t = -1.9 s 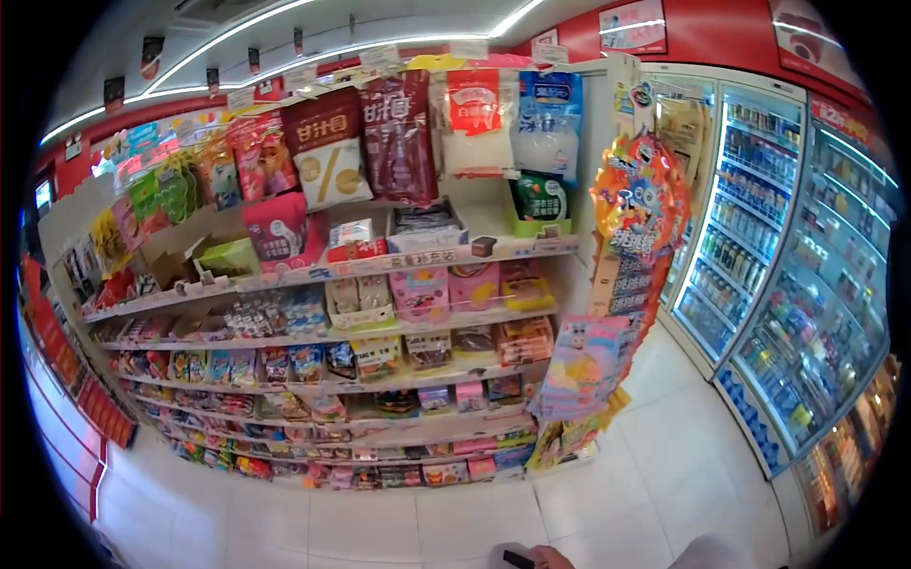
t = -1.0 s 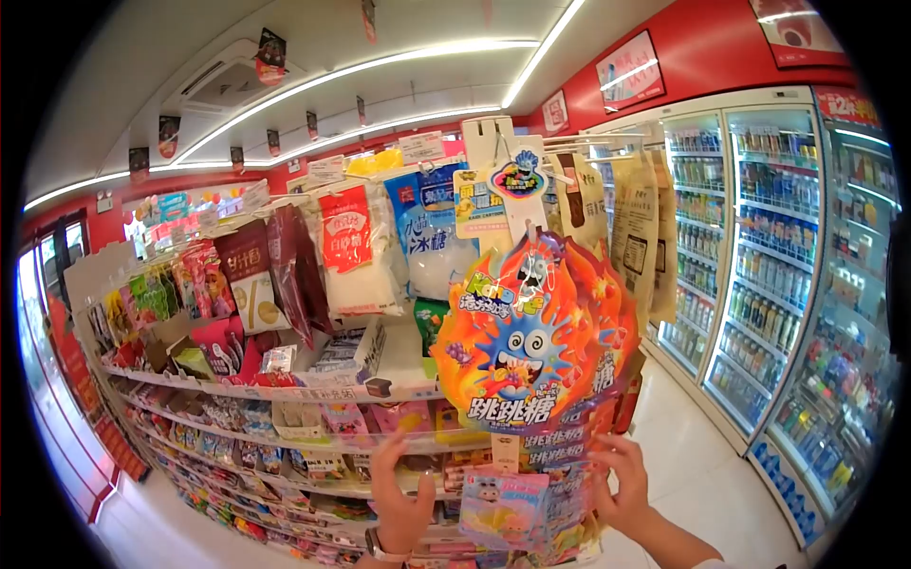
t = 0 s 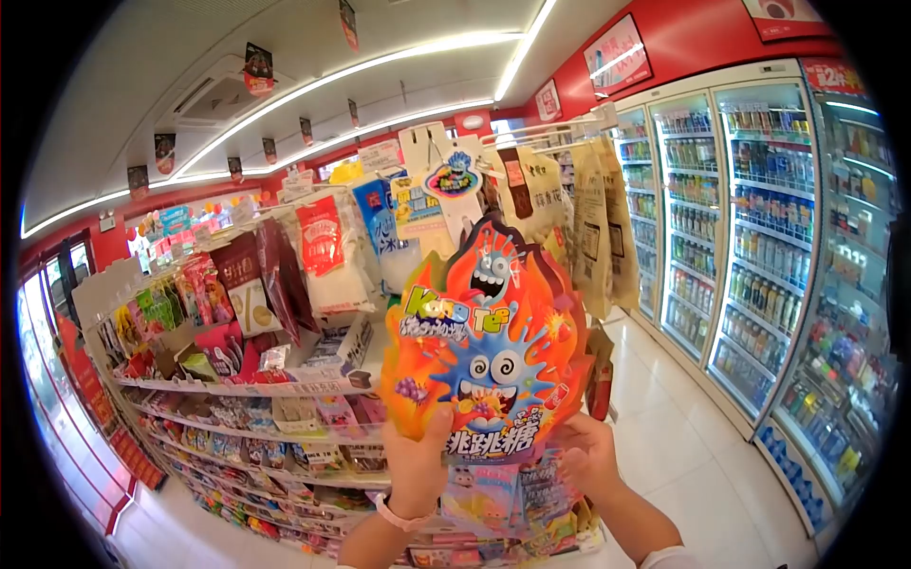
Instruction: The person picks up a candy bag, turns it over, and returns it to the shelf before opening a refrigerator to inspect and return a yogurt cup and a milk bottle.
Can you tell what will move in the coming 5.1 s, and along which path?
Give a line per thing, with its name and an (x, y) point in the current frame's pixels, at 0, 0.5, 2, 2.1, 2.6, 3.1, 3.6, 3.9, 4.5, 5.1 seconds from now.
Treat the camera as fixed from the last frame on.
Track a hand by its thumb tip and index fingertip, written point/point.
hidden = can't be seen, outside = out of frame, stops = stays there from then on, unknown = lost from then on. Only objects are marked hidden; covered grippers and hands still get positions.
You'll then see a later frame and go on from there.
flame-shaped orange candy bag: (487, 349) (443, 492) outside outside hidden hidden outside outside (474, 368) (486, 322)
left hand: (445, 407)/(436, 388) outside/(446, 525) outside outside unknown
right hand: (552, 446)/(542, 414) (485, 549)/(486, 520) unknown

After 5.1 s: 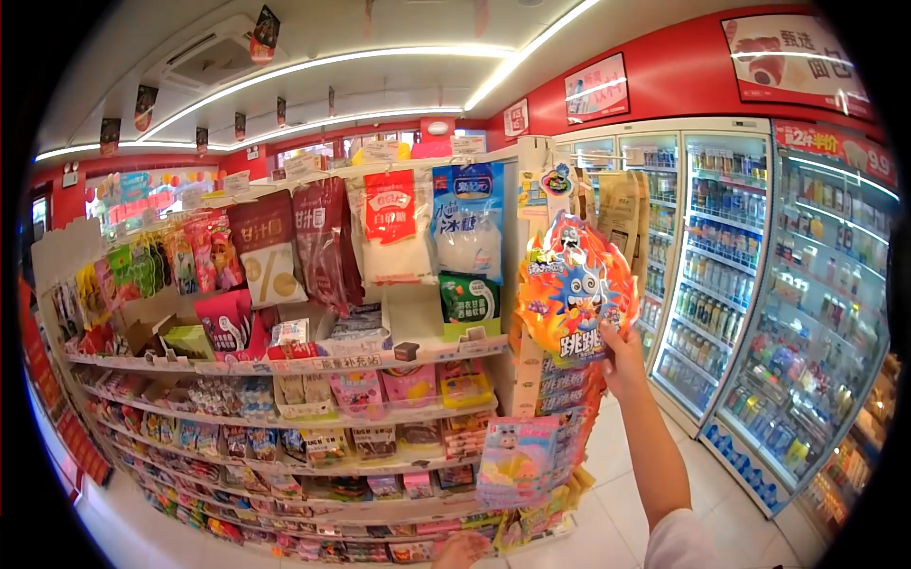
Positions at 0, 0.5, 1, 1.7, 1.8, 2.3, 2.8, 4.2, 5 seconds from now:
left glass refrigerator door: (786, 299) (786, 299) (786, 299) (786, 299) (786, 299) (786, 299) (786, 299) (806, 266) (807, 270)
right glass refrigerator door: (851, 334) (851, 334) (851, 334) (851, 334) (851, 334) (851, 334) (851, 334) (861, 303) (861, 311)
left hand: (465, 542)/(478, 536) (415, 546)/(427, 543) (547, 534)/(563, 527) (783, 354)/(790, 342) (793, 339)/(801, 329) (771, 301)/(774, 292) (776, 275)/(775, 277) (823, 320)/(820, 320) (823, 321)/(818, 323)
right hand: (606, 323)/(603, 323) (595, 361)/(586, 364) (635, 454)/(640, 430) (792, 494)/(797, 490) (796, 471)/(800, 466) (758, 400)/(759, 395) (778, 371)/(780, 366) (824, 331)/(827, 332) (824, 342)/(828, 347)

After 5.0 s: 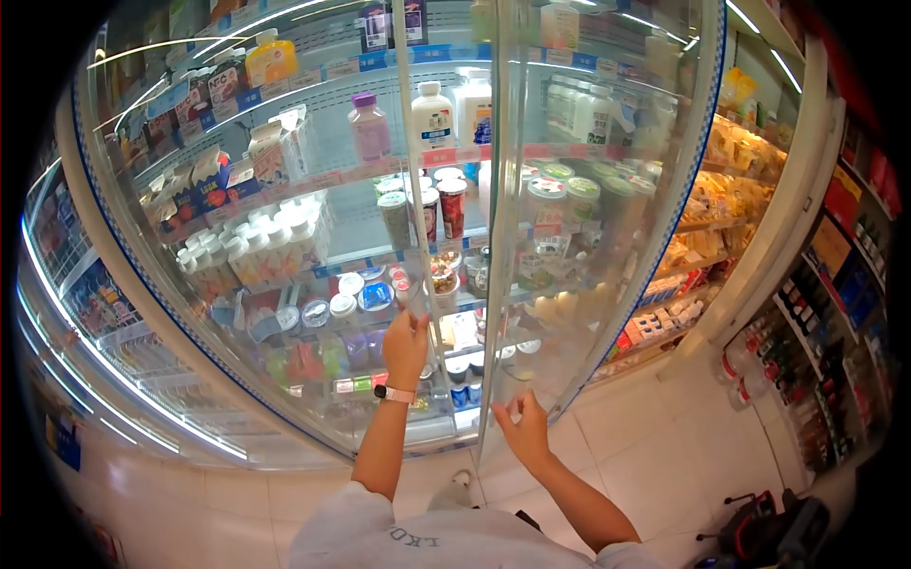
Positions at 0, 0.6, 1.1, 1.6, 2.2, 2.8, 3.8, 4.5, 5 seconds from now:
left glass refrigerator door: (278, 206) (257, 162) (247, 154) (239, 148) (323, 120) (376, 199) stops
right glass refrigerator door: (591, 220) (728, 192) (774, 216) (779, 259) (772, 255) (718, 196) stops
left hand: (428, 318)/(416, 329) (430, 320)/(416, 332) (430, 321)/(420, 333) (426, 323)/(422, 335) (499, 356)/(488, 340) (536, 302)/(533, 278) (542, 296)/(540, 281) (550, 308)/(549, 297) (551, 304)/(550, 293)
right hand: (492, 407)/(515, 407) (592, 478)/(635, 449) (669, 475)/(695, 454) (724, 449)/(724, 446) (744, 398)/(763, 400) (669, 302)/(693, 291) (604, 197)/(606, 196) (682, 203)/(677, 201) (695, 200)/(696, 200)

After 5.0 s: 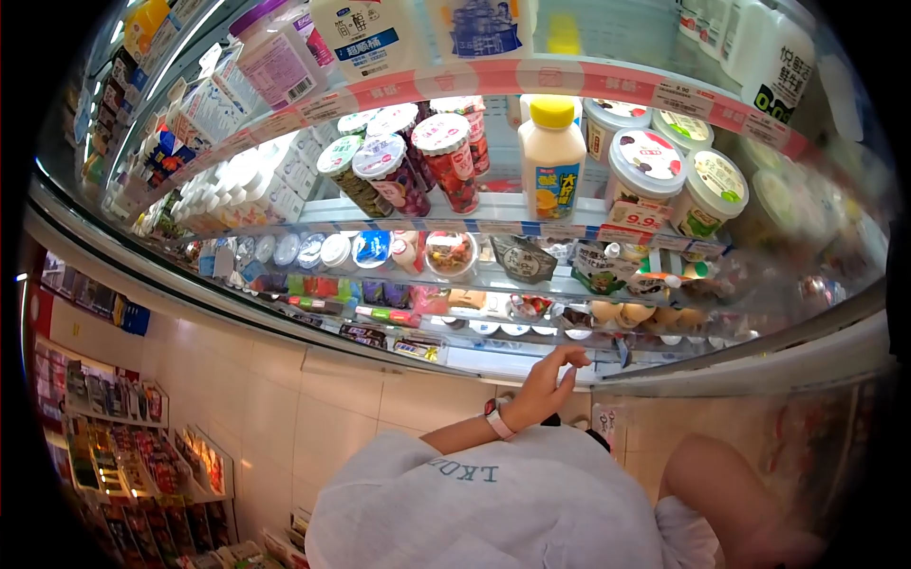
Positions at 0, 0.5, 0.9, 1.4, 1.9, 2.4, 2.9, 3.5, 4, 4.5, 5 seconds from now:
pink berry yogurt cup: (642, 176) (642, 176) (642, 176) (642, 176) (642, 176) (642, 176) (642, 176) (642, 176) (638, 177) (636, 174) (680, 224)

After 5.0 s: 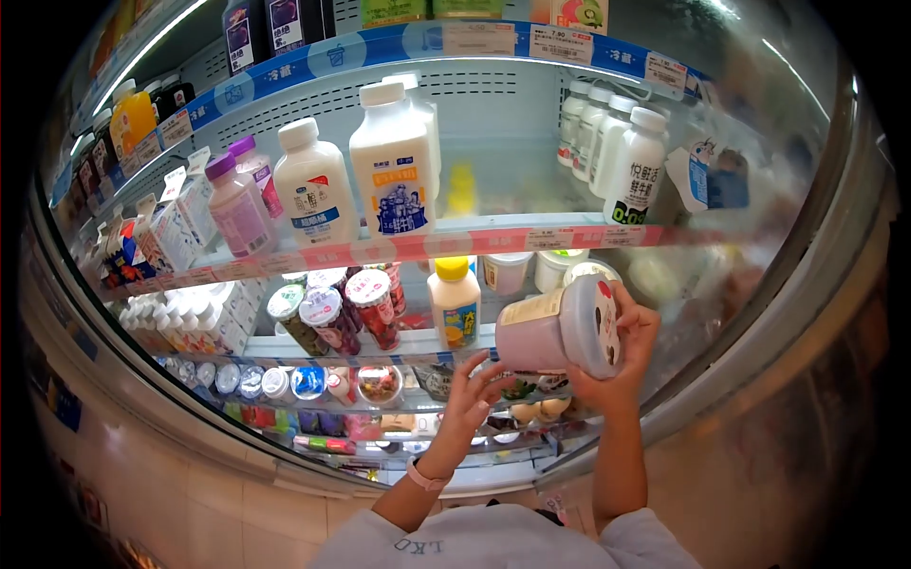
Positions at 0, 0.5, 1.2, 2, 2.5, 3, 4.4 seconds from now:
pink berry yogurt cup: (558, 330) (564, 370) (498, 363) (466, 383) (503, 320) (524, 317) (540, 376)
left hand: (489, 398)/(486, 352) (531, 433)/(506, 363) (513, 410)/(519, 363) (543, 434)/(452, 405) (501, 400)/(380, 271) (507, 383)/(406, 293) (546, 427)/(468, 422)
right hand: (557, 363)/(618, 318) (593, 391)/(630, 301) outside outside (647, 357)/(595, 257) (594, 357)/(573, 260) (596, 338)/(539, 316)

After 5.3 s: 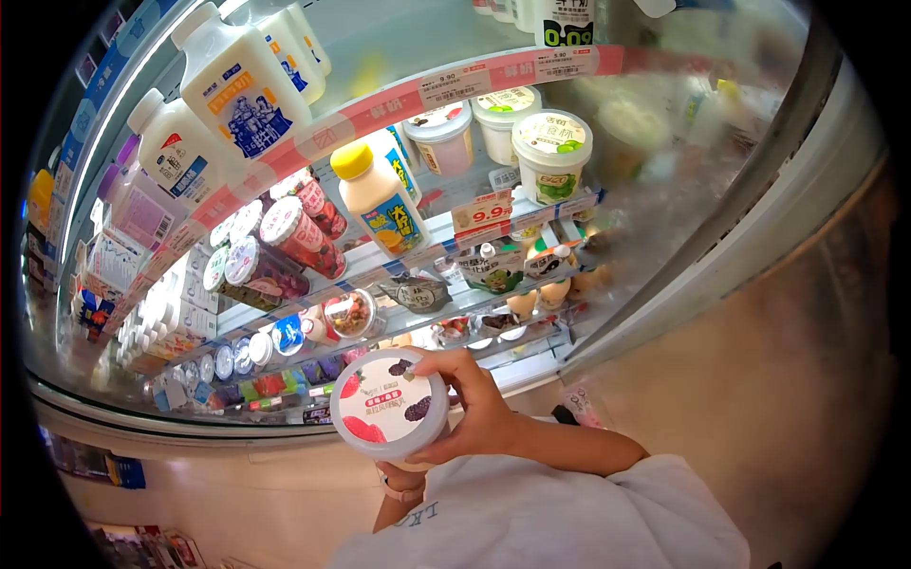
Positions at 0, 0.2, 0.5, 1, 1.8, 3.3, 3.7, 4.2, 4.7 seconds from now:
pink berry yogurt cup: (391, 408) (397, 418) (425, 419) (506, 416) (552, 402) (557, 381) (534, 370) (494, 388) (437, 417)
left hand: (396, 462)/(387, 409) (403, 455)/(399, 399) (449, 453)/(451, 391) (498, 468)/(503, 403) (533, 466)/(531, 399) (539, 448)/(529, 386) (528, 434)/(509, 383) (480, 453)/(478, 401) (428, 467)/(450, 417)
right hand: (412, 460)/(416, 370) (420, 469)/(424, 381) (443, 479)/(449, 379) (516, 465)/(531, 373) (595, 442)/(581, 347) (618, 378)/(568, 325) (584, 359)/(539, 321) (538, 364)/(501, 340) (502, 394)/(458, 365)

